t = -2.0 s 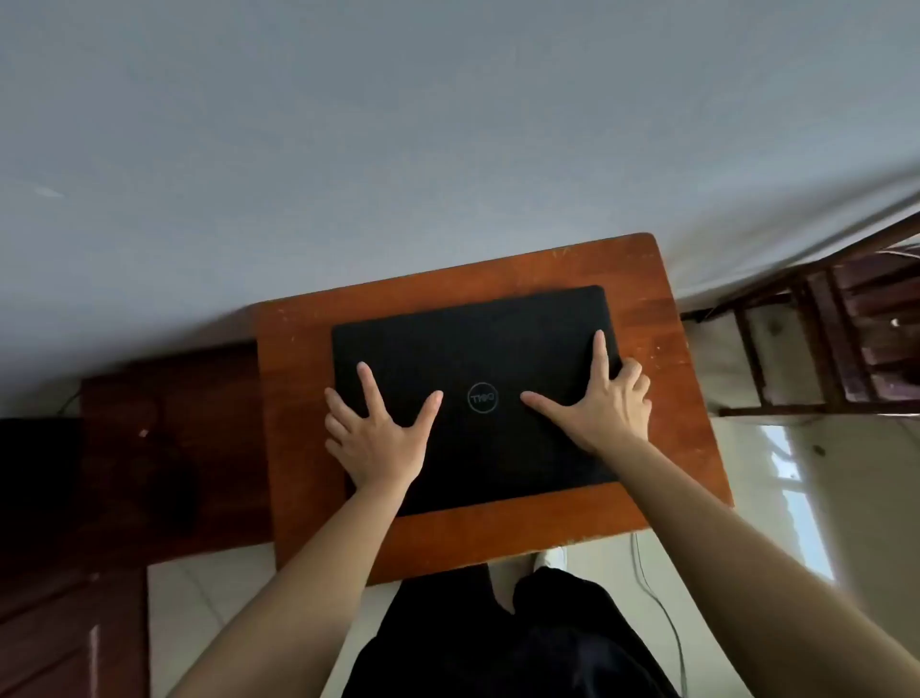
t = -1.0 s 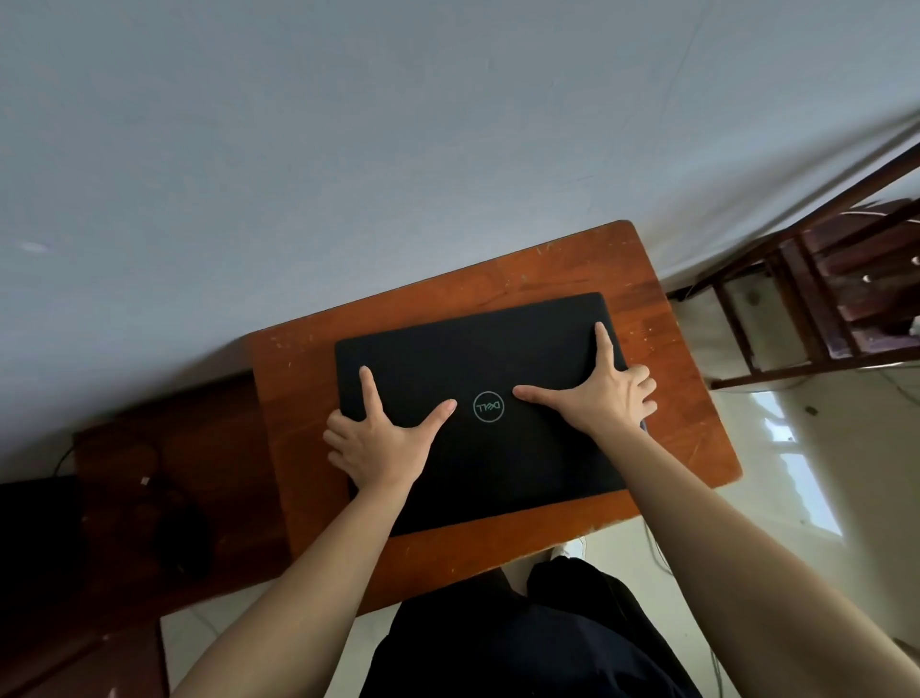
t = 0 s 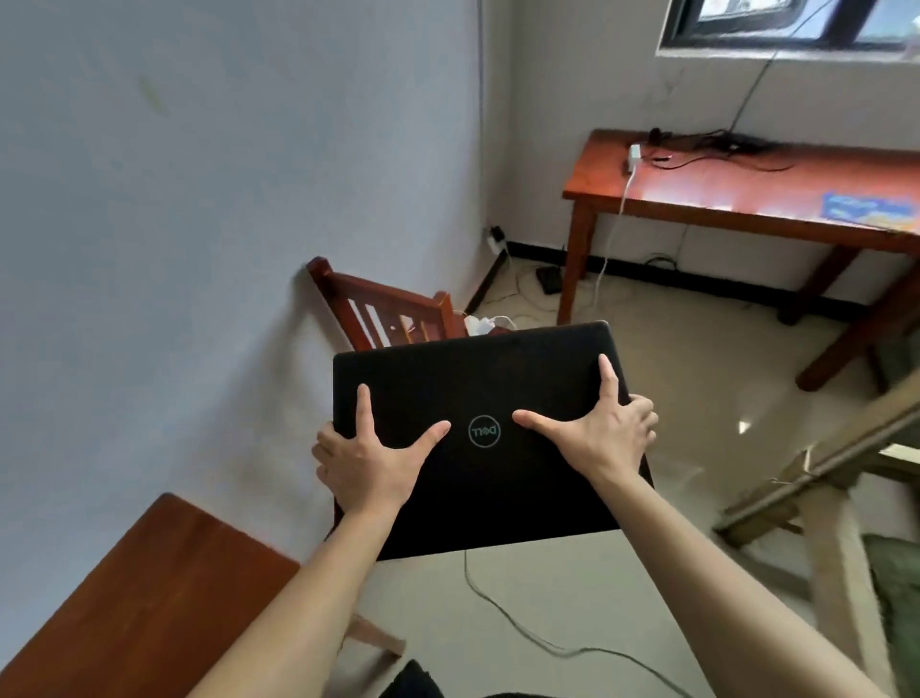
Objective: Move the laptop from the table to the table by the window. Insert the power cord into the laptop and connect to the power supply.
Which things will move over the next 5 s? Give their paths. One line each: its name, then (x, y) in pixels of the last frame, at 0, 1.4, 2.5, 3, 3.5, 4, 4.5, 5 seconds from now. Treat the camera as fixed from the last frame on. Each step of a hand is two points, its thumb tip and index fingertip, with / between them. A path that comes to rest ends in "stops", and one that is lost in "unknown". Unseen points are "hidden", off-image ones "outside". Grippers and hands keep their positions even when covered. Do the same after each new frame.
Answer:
black Dell laptop: (484, 432) (772, 176) (749, 184) stops
left hand: (440, 423)/(358, 389) (761, 151)/(713, 139) (736, 161)/(701, 160) (735, 167)/(701, 161) (733, 171)/(703, 160) (719, 172)/(696, 164) (680, 159)/(663, 152) (652, 146)/(632, 150)
right hand: (522, 406)/(610, 356) (805, 158)/(864, 165) (774, 163)/(814, 171) (774, 168)/(811, 175) (776, 168)/(811, 173) (770, 174)/(788, 162) (723, 170)/(726, 159) (696, 156)/(692, 152)

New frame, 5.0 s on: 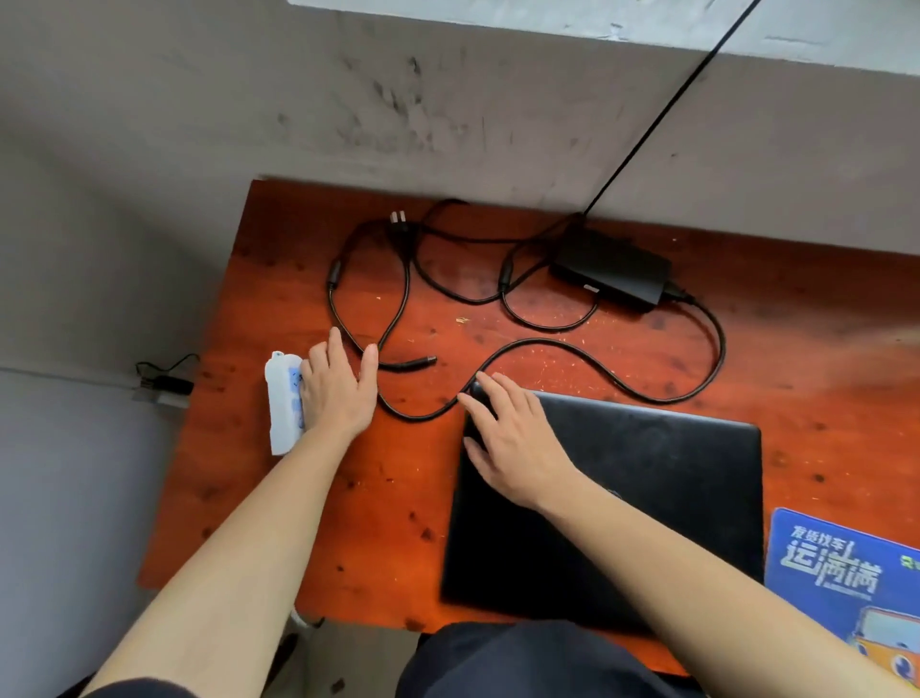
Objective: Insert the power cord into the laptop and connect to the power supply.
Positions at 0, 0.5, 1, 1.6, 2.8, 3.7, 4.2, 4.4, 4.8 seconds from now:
black power adapter with cord: (601, 269) (598, 269) (599, 269) (599, 269) (612, 286) (582, 292) stops
left hand: (367, 346)/(328, 331) (348, 355)/(346, 355) (350, 343)/(357, 358) (339, 358)/(326, 365) (442, 422)/(440, 407) (427, 412)/(441, 400) (430, 404)/(442, 391) (434, 397)/(444, 386) (442, 400)/(455, 390)
right hand: (470, 437)/(466, 393) (496, 365)/(494, 358) (482, 361)/(486, 353) (568, 352)/(564, 336) (507, 461)/(539, 407) (507, 443)/(541, 405) stops

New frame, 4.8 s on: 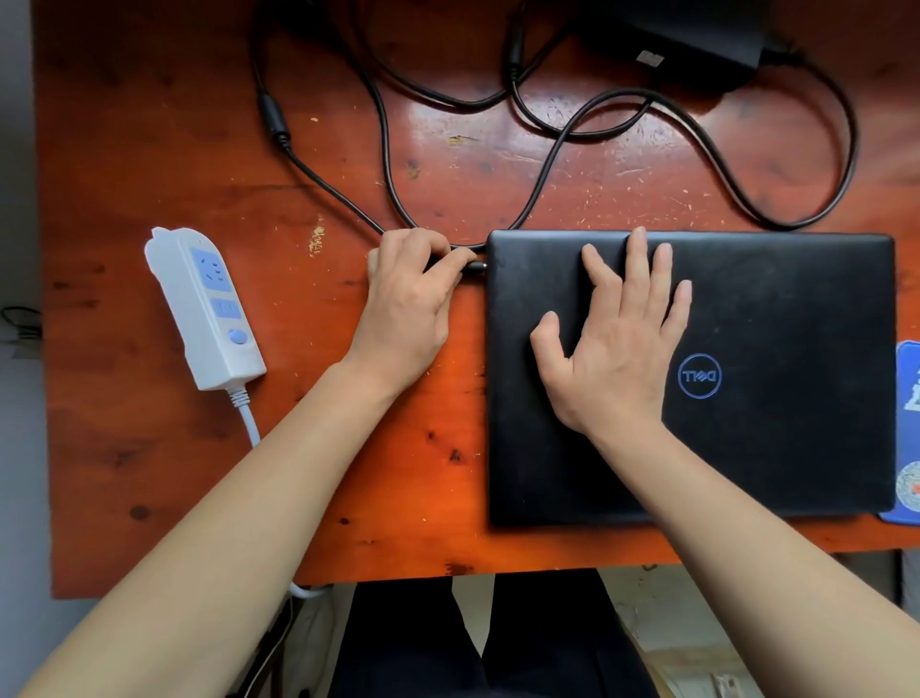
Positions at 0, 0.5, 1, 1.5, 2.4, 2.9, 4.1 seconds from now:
black power adapter with cord: (667, 40) (671, 36) (673, 31) outside outside (682, 12) hidden
white power strip: (204, 309) (204, 309) (204, 309) (204, 309) (204, 309) (204, 309) (34, 435)
left hand: (446, 269)/(463, 252) (447, 267)/(452, 256) (450, 267)/(461, 253) (358, 254)/(320, 211) (360, 258)/(322, 212) (354, 269)/(327, 228) (116, 539)/(42, 471)
right hand: (552, 314)/(598, 250) (550, 315)/(597, 250) (551, 316)/(598, 252) (546, 284)/(569, 248) outside outside (187, 518)/(173, 413)

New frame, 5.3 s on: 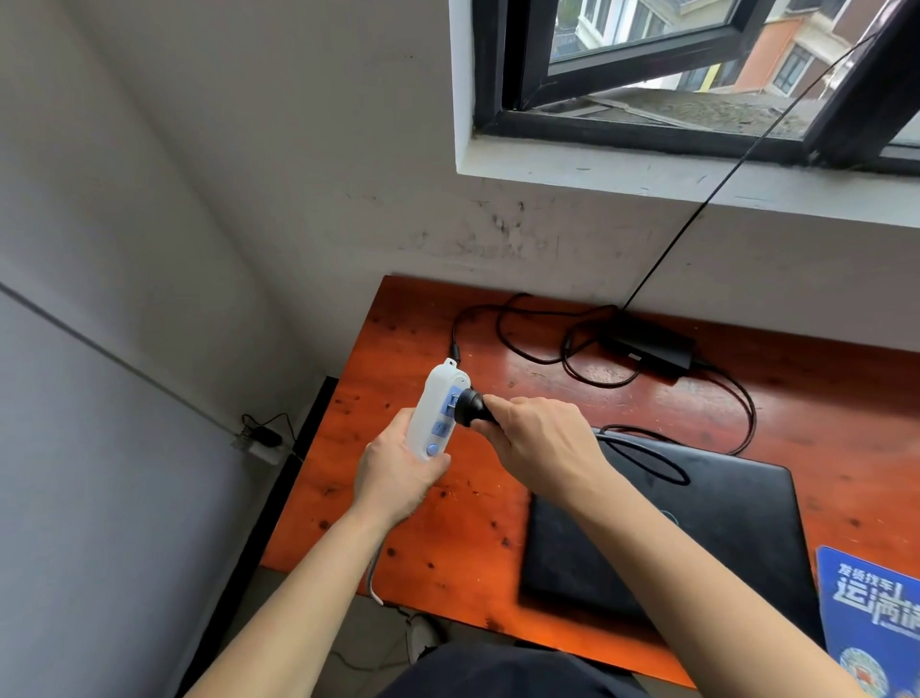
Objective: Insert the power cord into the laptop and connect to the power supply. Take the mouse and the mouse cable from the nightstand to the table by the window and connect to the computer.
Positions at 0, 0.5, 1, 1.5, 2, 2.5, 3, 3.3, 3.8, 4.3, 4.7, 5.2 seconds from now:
black power adapter with cord: (644, 345) (642, 340) (645, 339) (650, 343) (651, 344) (641, 340) (631, 339) (634, 338) (626, 330) (626, 330) hidden hidden
white power strip: (438, 410) (449, 406) (458, 402) (461, 398) (443, 400) (405, 420) (370, 430) (375, 426) (373, 434) (373, 434) hidden hidden
left hand: (451, 450)/(430, 421) (455, 445)/(432, 425) (448, 436)/(439, 413) (462, 438)/(447, 415) (439, 432)/(425, 399) (416, 449)/(390, 428) (387, 447)/(361, 441) (394, 449)/(364, 435) (364, 323)/(339, 296) (210, 336)/(138, 299) unknown
right hand: (475, 416)/(493, 414) (489, 397)/(502, 401) (484, 420)/(501, 413) (489, 410)/(508, 402) (533, 417)/(541, 449) (566, 471)/(565, 479) (537, 351)/(536, 355) (533, 398)/(539, 401) (507, 306)/(538, 266) (421, 271)/(431, 194) outside unknown

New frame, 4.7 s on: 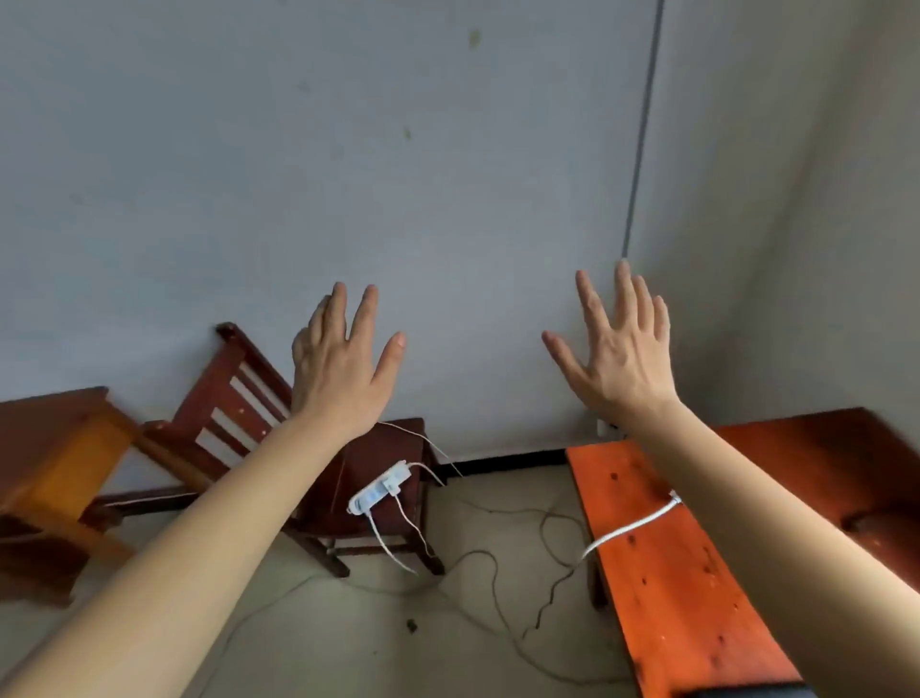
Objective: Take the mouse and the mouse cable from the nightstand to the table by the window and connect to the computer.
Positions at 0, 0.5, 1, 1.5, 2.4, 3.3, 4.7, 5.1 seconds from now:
left hand: (395, 334)/(364, 288) outside outside outside outside outside outside outside
right hand: (551, 333)/(588, 275) (81, 468)/(114, 393) outside outside outside outside outside outside

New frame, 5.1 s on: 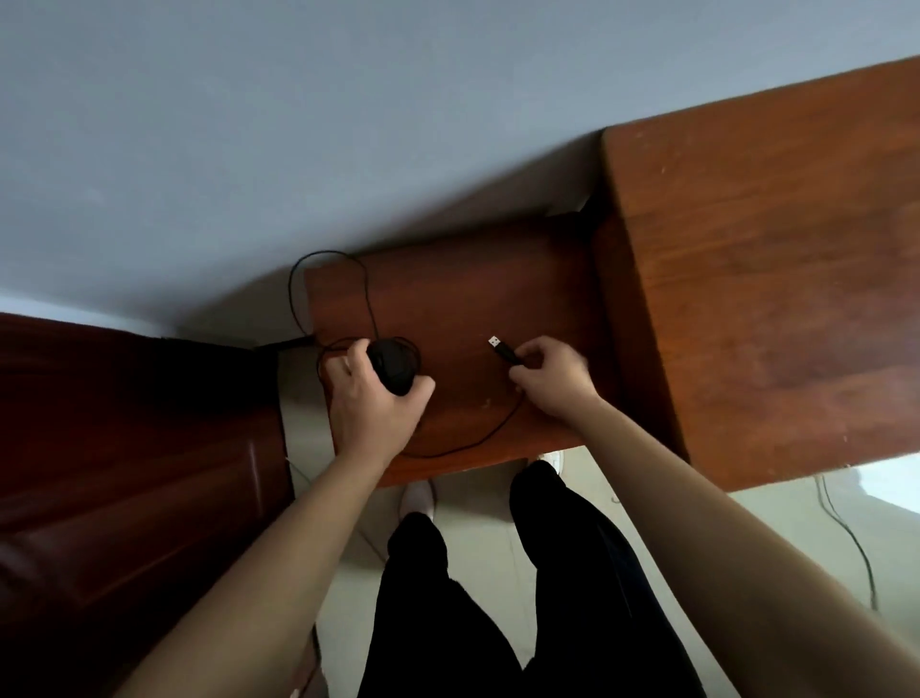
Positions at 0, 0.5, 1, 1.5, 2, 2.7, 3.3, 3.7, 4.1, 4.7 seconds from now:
black wired mouse: (391, 367) (484, 207) hidden hidden hidden hidden hidden hidden hidden outside
left hand: (424, 378)/(368, 342) (567, 310)/(460, 74) unknown
right hand: (513, 368)/(513, 354) outside unknown

